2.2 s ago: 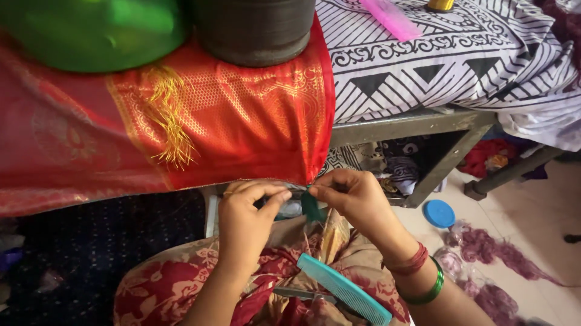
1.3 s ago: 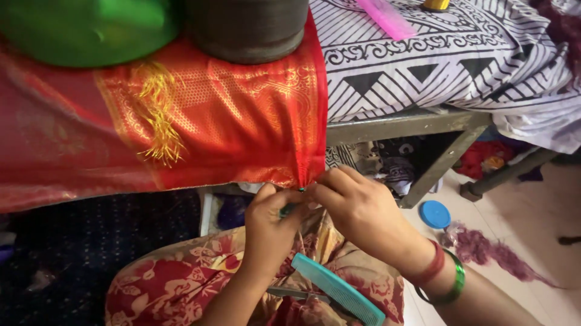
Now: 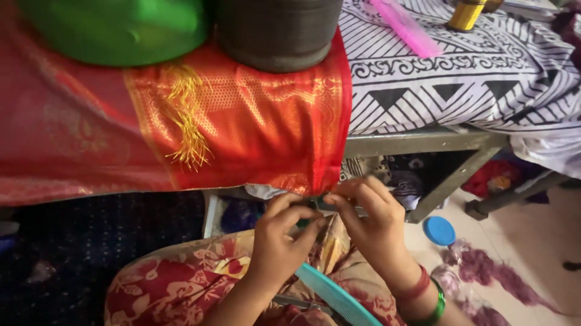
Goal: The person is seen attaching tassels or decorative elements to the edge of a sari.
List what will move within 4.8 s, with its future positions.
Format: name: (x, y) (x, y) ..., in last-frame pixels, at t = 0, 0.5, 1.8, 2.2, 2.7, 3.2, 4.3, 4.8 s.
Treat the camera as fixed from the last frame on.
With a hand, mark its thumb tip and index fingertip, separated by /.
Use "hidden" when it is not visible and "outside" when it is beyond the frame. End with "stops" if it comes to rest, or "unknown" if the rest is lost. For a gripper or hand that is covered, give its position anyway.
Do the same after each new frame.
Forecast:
black-handled scissors: (315, 307) (315, 307) (315, 307) (315, 307) (315, 307) (315, 307) (315, 307) outside
teal thread bundle: (307, 217) (318, 221) (308, 214) (303, 219) (302, 215) (322, 204) (327, 222) (331, 189)
left hand: (317, 220)/(314, 212) (302, 207)/(317, 188) (310, 200)/(308, 197) (301, 200)/(302, 198) (303, 203)/(296, 200) (324, 215)/(320, 210) (316, 200)/(314, 200) (329, 201)/(327, 201)
right hand: (330, 199)/(331, 192) (335, 210)/(331, 205) (327, 194)/(320, 177) (317, 200)/(307, 178) (316, 208)/(306, 193) (342, 212)/(340, 206) outside outside

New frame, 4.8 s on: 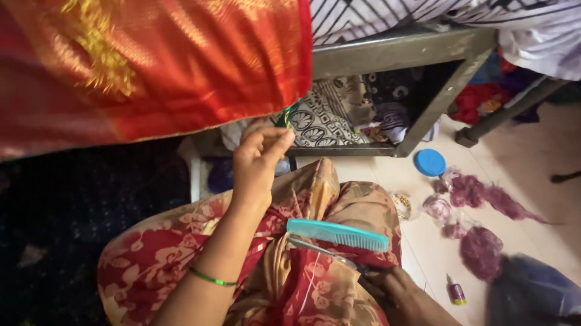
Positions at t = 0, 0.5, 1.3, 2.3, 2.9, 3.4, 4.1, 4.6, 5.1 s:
black-handled scissors: (352, 264) (350, 237) (344, 173) (287, 117) (272, 141) (271, 259) (282, 257) stops
teal thread bundle: (286, 122) (265, 120) (267, 116) (253, 117) (244, 188) (237, 235) (255, 163) (314, 176) (304, 176)
red and gold sari: (132, 59) (132, 59) (132, 59) (132, 59) (132, 59) (132, 59) (132, 59) (110, 70) (86, 66)
left hand: (287, 136)/(284, 135) (252, 130)/(247, 131) (250, 134)/(245, 135) (258, 116)/(267, 116) (258, 135)/(265, 136) (226, 237)/(236, 239) (227, 161)/(216, 141) (276, 117)/(285, 117) (275, 116)/(287, 119)

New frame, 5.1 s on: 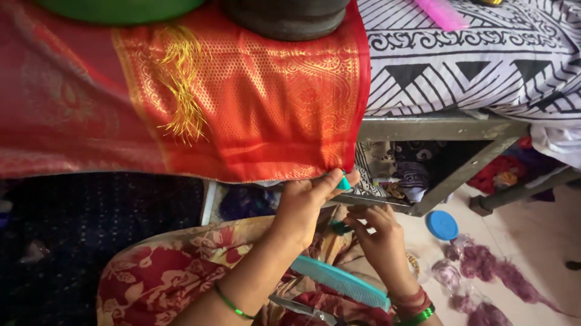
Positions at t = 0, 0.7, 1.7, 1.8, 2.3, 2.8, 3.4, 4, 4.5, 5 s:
teal thread bundle: (340, 227) hidden hidden hidden (307, 237) (306, 230) (320, 182) (433, 176) (378, 59) (422, 93)
red and gold sari: (192, 101) (188, 106) (195, 113) (194, 111) (201, 110) (201, 107) (198, 105) (209, 117) stops
sewing needle: hidden hidden hidden hidden hidden (310, 182) (396, 132) (381, 19) outside hidden
left hand: (331, 169)/(339, 173) (309, 198)/(310, 183) (319, 182)/(324, 175) (319, 183)/(323, 180) (314, 198)/(323, 202) (309, 192)/(319, 196) (304, 178)/(319, 181) (157, 178)/(172, 184) unknown
right hand: (351, 219)/(353, 212) (332, 198)/(327, 199) (327, 218)/(316, 209) (324, 220)/(315, 213) (330, 215)/(335, 201) (324, 200)/(326, 193) (383, 136)/(391, 137) (488, 121)/(476, 132) outside (449, 80)/(443, 80)

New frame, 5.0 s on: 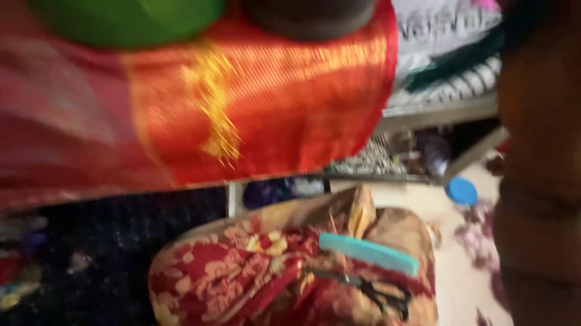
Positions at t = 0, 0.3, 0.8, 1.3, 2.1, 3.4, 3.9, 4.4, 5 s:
turquoise comb: (369, 254) (369, 254) (382, 267) (479, 247) (460, 227) (337, 263) stops
teal thread bundle: (454, 62) (447, 144) (442, 214) (439, 252) (414, 248) (377, 222) (389, 219) (371, 213) (352, 205)
red and gold sari: (209, 113) (209, 113) (209, 113) (209, 113) (209, 113) (209, 113) (209, 113) (184, 108) (196, 104)
left hand: (111, 316)/(123, 290) (348, 281)/(350, 265) (393, 235)/(391, 231) (427, 250)/(423, 249) (396, 257)/(392, 260) (381, 257)/(383, 249) (330, 241)/(333, 233) (328, 165)/(340, 161) (341, 176)/(340, 161)
right hand: (483, 44)/(477, 45) (368, 282)/(358, 278) (393, 284)/(392, 256) (472, 281)/(474, 276) (459, 257)/(460, 252) (403, 260)/(396, 246) (458, 185)/(451, 182) (397, 197)/(391, 194) (369, 182)/(363, 180)

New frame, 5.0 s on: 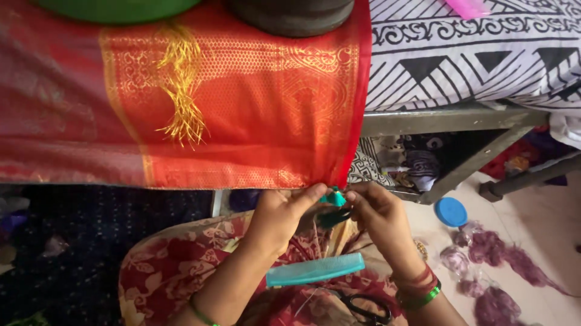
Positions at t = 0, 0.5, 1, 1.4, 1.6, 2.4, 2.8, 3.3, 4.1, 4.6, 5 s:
black-handled scissors: (340, 298) (340, 298) (340, 298) (340, 298) (344, 304) (435, 228) (431, 208) (382, 306) (333, 323) stops
teal thread bundle: (332, 217) (314, 209) (304, 213) (294, 227) (297, 211) (276, 223) (270, 222) (291, 220) (301, 209) (308, 207) (333, 156)
red and gold sari: (189, 104) (191, 110) (180, 107) (191, 108) (195, 114) (182, 108) (177, 107) (183, 106) (182, 115) (187, 112) (186, 111)
sewing needle: hidden hidden hidden (298, 176) (305, 168) hidden hidden hidden (331, 165) (351, 156) (412, 99)
left hand: (320, 187)/(321, 172) (294, 190)/(297, 188) (300, 198)/(304, 191) (297, 173)/(302, 188) (300, 174)/(313, 181) (328, 190)/(326, 185) (324, 192)/(323, 185) (285, 163)/(288, 182) (302, 182)/(316, 182) (303, 181)/(317, 177) (301, 177)/(317, 181)
right hand: (351, 195)/(346, 194) (326, 195)/(320, 192) (316, 198)/(311, 197) (352, 285)/(350, 283) outside/(362, 318) (474, 266)/(453, 243) (468, 247)/(454, 216) (408, 316)/(395, 297) (331, 183)/(331, 177) (346, 157)/(353, 156) (392, 105)/(401, 104)

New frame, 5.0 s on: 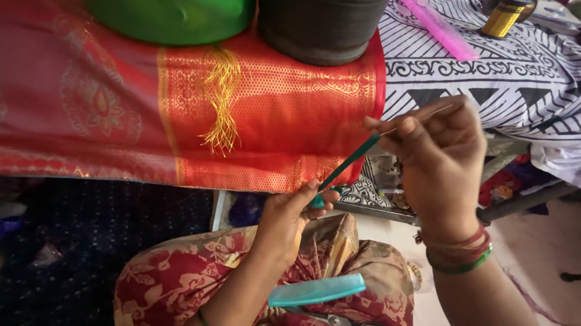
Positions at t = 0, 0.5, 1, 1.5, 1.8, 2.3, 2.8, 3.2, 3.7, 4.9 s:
turquoise comb: (317, 292) (317, 292) (317, 292) (317, 292) (324, 282) (380, 209) (352, 274) (317, 294) stops
teal thread bundle: (346, 165) (324, 239) (312, 213) (310, 222) (310, 204) (308, 228) (306, 217) (308, 219) (319, 221) hidden
red and gold sari: (218, 116) (216, 116) (225, 115) (241, 135) (238, 123) (231, 114) (228, 117) (220, 114) stops
left hand: (311, 185)/(324, 190) (309, 215)/(318, 203) (305, 207)/(307, 202) (316, 194)/(316, 195) (317, 190)/(320, 198) (314, 190)/(319, 197) (312, 192)/(317, 201) (310, 209)/(315, 206) (320, 203)/(325, 203) (317, 193)/(314, 186)
right hand: (402, 122)/(409, 122) (363, 264)/(359, 261) (319, 189)/(314, 188) (327, 259)/(320, 249) (332, 296)/(315, 272) (366, 223)/(353, 204) (349, 283)/(339, 266) (326, 215)/(319, 205) (330, 205)/(317, 213) (257, 159)/(256, 151)

